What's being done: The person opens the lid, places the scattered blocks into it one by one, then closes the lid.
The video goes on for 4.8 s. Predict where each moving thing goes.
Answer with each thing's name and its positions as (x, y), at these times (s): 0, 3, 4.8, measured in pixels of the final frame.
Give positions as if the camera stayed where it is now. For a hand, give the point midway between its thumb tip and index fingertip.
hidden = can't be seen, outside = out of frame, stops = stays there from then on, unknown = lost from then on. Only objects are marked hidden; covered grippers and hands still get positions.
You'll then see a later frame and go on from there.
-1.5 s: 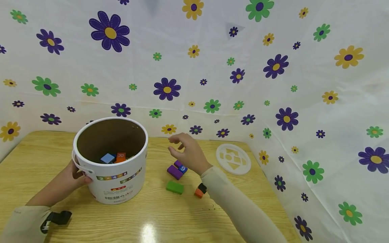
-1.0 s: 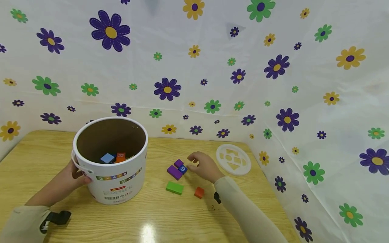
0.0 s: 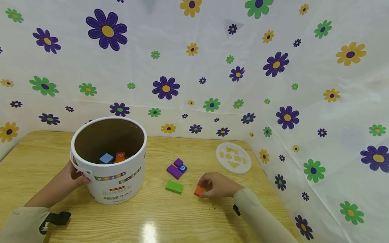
small orange block: (199, 192) (195, 178) hidden
right hand: (200, 189) (198, 175) (180, 167)

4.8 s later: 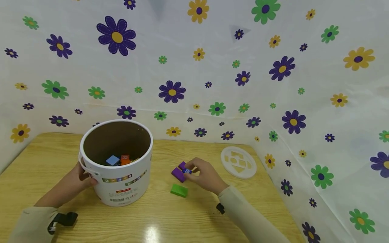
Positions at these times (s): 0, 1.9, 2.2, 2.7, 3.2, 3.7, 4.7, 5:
green rectangular block: (179, 190) (180, 186) (181, 183) (183, 173) (185, 164) (184, 158) (181, 148) (178, 144)
right hand: (185, 170) (187, 184) (188, 181) (191, 172) (193, 164) (192, 159) (189, 150) (187, 146)

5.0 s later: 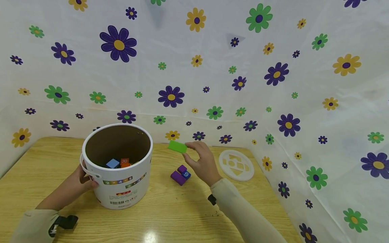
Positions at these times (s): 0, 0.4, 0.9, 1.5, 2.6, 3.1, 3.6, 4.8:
green rectangular block: (177, 146) (172, 141) (154, 139) (134, 142) hidden hidden hidden hidden
right hand: (186, 148) (180, 144) (165, 140) (147, 142) (183, 165) (190, 174) (188, 174) (197, 174)

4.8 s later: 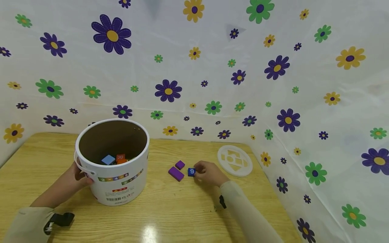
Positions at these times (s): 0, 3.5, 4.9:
blue number 9 block: (191, 172) (181, 144) hidden
right hand: (195, 170) (185, 145) (169, 151)

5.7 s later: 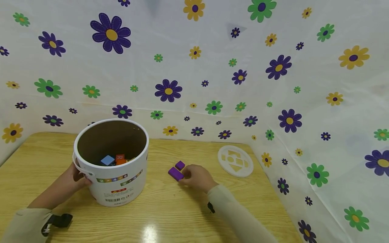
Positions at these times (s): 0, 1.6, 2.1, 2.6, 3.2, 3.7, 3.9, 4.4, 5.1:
long purple block: (176, 174) (179, 178) (180, 177) (180, 177) (179, 176) (181, 167) (181, 161) (182, 150) (161, 136)
right hand: (182, 178) (186, 177) (187, 177) (187, 176) (186, 175) (188, 166) (189, 161) (190, 150) (171, 137)

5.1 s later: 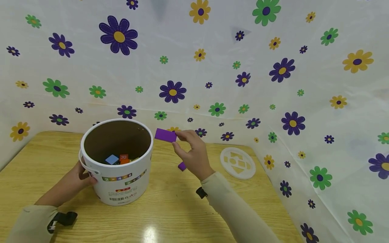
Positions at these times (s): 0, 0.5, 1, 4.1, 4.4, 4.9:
long purple block: (165, 136) (142, 136) (131, 139) hidden hidden hidden
small purple square block: (182, 166) hidden hidden (188, 171) stops
right hand: (176, 138) (155, 137) (145, 139) (192, 170) stops

